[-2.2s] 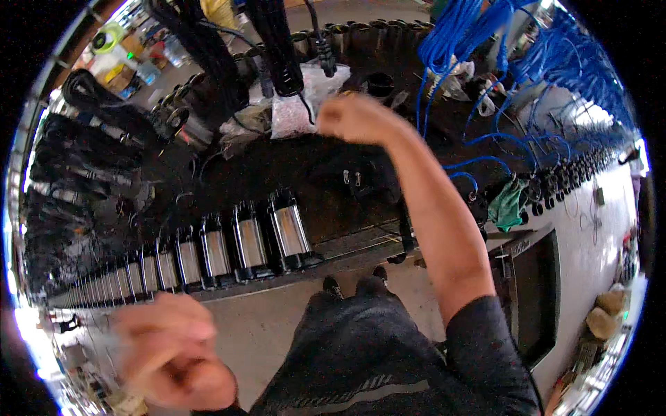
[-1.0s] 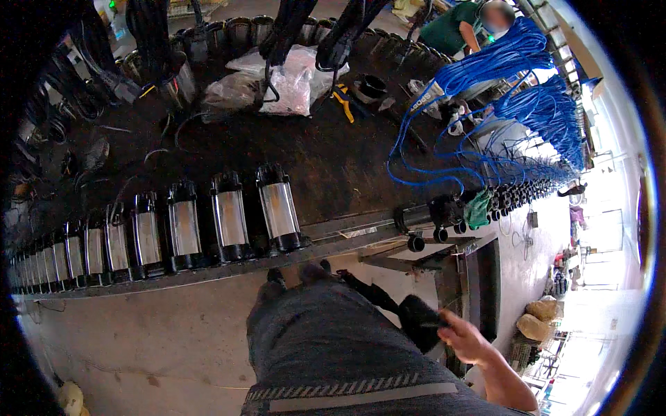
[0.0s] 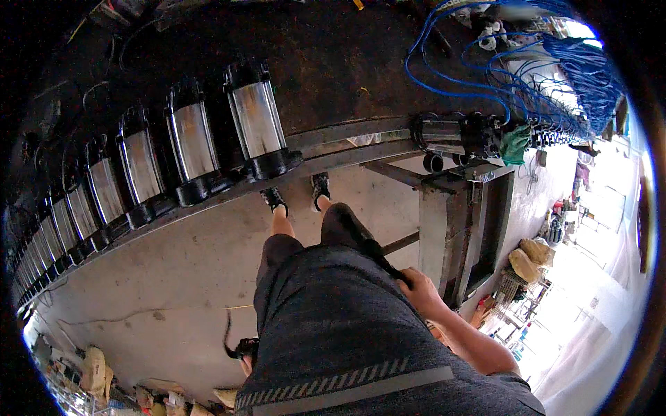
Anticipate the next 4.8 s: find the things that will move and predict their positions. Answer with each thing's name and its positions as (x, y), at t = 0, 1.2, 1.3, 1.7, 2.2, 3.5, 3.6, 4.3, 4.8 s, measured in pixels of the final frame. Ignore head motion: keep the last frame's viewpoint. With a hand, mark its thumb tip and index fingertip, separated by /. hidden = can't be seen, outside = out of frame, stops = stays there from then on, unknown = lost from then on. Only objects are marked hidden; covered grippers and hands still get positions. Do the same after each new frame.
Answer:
left hand: (252, 340)/(252, 336) (290, 304)/(284, 281) (300, 306)/(291, 280) (306, 311)/(287, 276) (300, 313)/(285, 281) (218, 285)/(222, 286) (224, 290)/(227, 291) (256, 303)/(253, 306) (263, 308)/(259, 310)
right hand: (397, 280)/(400, 271) (340, 276)/(328, 265) (332, 278)/(319, 268) (331, 276)/(319, 269) (327, 276)/(317, 270) (402, 202)/(399, 193) (434, 195)/(431, 186) (494, 174)/(486, 170) (496, 176)/(489, 171)

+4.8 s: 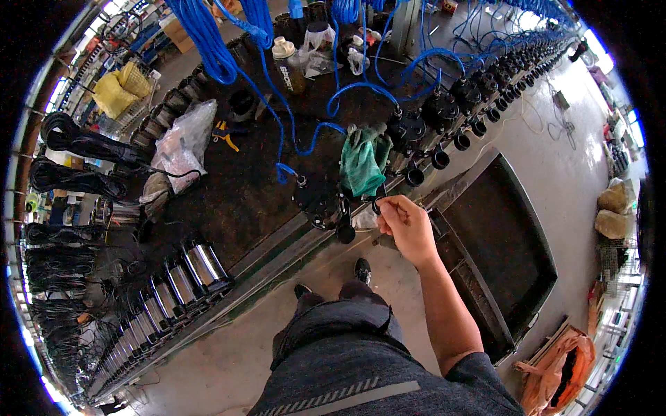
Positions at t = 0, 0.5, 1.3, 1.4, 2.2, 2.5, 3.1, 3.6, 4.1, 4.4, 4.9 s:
left hand: (268, 385)/(270, 387) (267, 389)/(266, 392) (304, 257)/(301, 244) (287, 246)/(281, 235) (251, 298)/(247, 294) (253, 297)/(249, 294) (267, 285)/(267, 274) (263, 280)/(262, 276) (304, 293)/(300, 284) (301, 286)/(301, 275) (306, 236)/(304, 220)
right hand: (384, 205)/(380, 205) (378, 193)/(387, 172) (401, 130)/(390, 128) (367, 177)/(358, 178) (268, 261)/(262, 275) (242, 292)/(233, 283) (208, 200)/(191, 209) (210, 173)/(157, 192) (324, 201)/(329, 172) (378, 191)/(366, 173) (342, 220)/(330, 202)

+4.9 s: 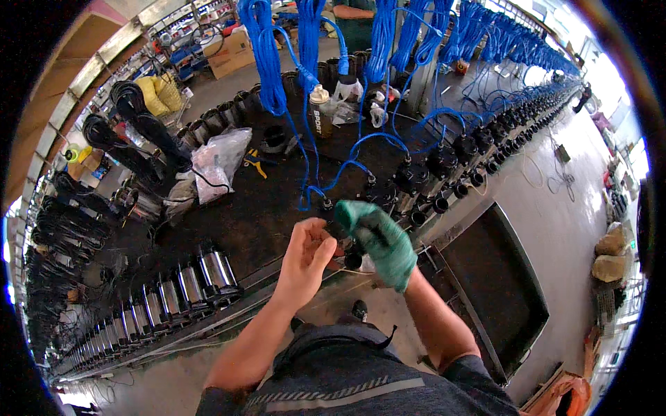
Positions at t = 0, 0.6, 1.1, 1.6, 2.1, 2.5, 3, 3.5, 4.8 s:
left hand: (330, 239)/(328, 230) (285, 282)/(285, 280) (256, 291)/(261, 298) (247, 252)/(271, 251) (255, 238)/(260, 233) (270, 223)/(270, 223) (268, 233)/(259, 223) (212, 234)/(246, 219) (274, 236)/(268, 225)
right hand: (359, 232)/(352, 217) (296, 294)/(288, 281) (292, 317)/(283, 310) (262, 298)/(254, 290) (259, 294)/(251, 285) (270, 284)/(266, 277) (266, 276)/(262, 264) (261, 277)/(254, 263) (276, 287)/(276, 275)

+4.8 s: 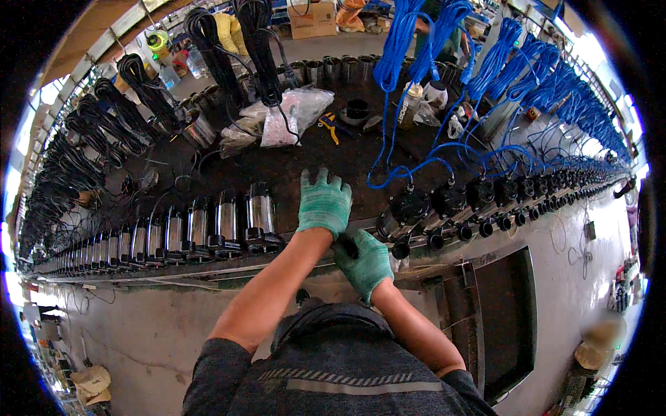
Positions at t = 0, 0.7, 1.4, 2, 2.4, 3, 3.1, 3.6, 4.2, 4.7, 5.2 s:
steel and black pump with blue cable: (406, 213) (406, 213) (424, 244) (450, 341) (452, 339) (449, 331) stops
metal rod tool: hidden hidden hidden hidden hidden outside outside (466, 402) (462, 372) stops
left hand: (348, 199)/(343, 187) (375, 188)/(380, 191) (424, 218)/(415, 237) (448, 295)/(439, 302) (449, 299)/(438, 304) (452, 322)/(458, 302) (451, 317)/(454, 296) (455, 318)/(456, 299) stops
right hand: (339, 248)/(341, 237) (419, 261)/(383, 247) (409, 279)/(411, 266) (466, 372)/(470, 365) (473, 365)/(477, 363) (452, 413)/outside outside (457, 408)/(461, 405) (459, 373)/(460, 370) (461, 370)/(454, 370) (460, 370)/(463, 368)

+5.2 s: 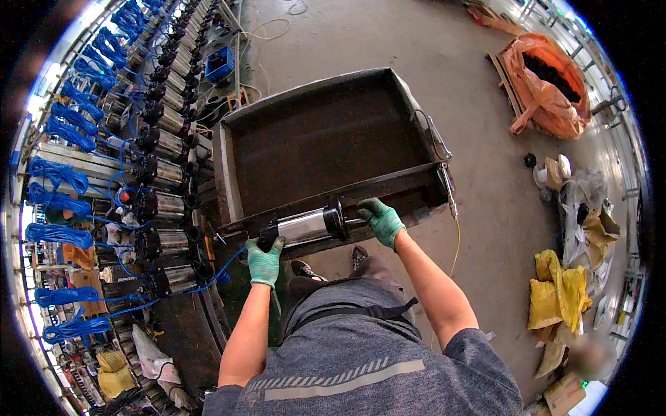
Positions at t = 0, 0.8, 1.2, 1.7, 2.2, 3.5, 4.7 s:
right hand: (360, 213)/(359, 206) (364, 205)/(366, 200) (366, 219)/(363, 220) (364, 201)/(358, 205) (364, 202)/(365, 219) (368, 217)/(366, 207) (366, 204)/(364, 213)

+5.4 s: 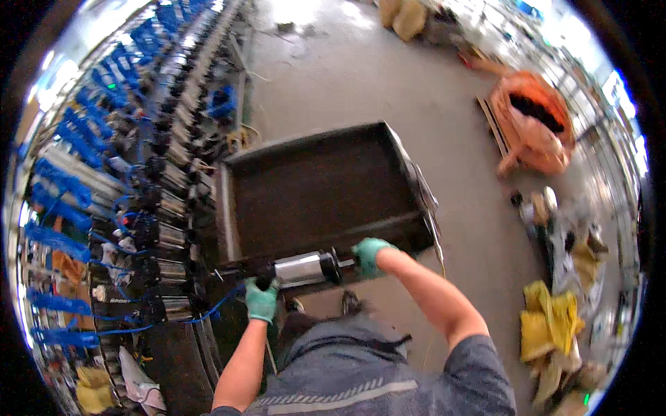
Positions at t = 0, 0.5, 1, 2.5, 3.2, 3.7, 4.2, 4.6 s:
steel and black pump with blue cable: (299, 269) (299, 271) (302, 271) (302, 273) (308, 271) (304, 269) (312, 269) (314, 269)
metal air nozzle with yellow hose: (434, 235) (437, 238) (417, 234) (427, 259) (434, 239) (420, 236) stops
thin metal T-handle wrench: (228, 272) (228, 272) (228, 272) (228, 272) (228, 272) (228, 272) (231, 281) (252, 280)
left hand: (275, 281)/(259, 276) (278, 281)/(261, 278) (279, 283)/(263, 278) (279, 282)/(261, 279) (280, 280)/(265, 279) (223, 266)/(225, 270) (226, 282)/(229, 279) (244, 280)/(250, 279)
right hand: (364, 273)/(363, 262) (434, 256)/(447, 247) (409, 225)/(415, 222) (419, 236)/(420, 233) (424, 213)/(434, 208) (321, 250)/(329, 246) (330, 244)/(337, 243) (333, 244)/(340, 243)

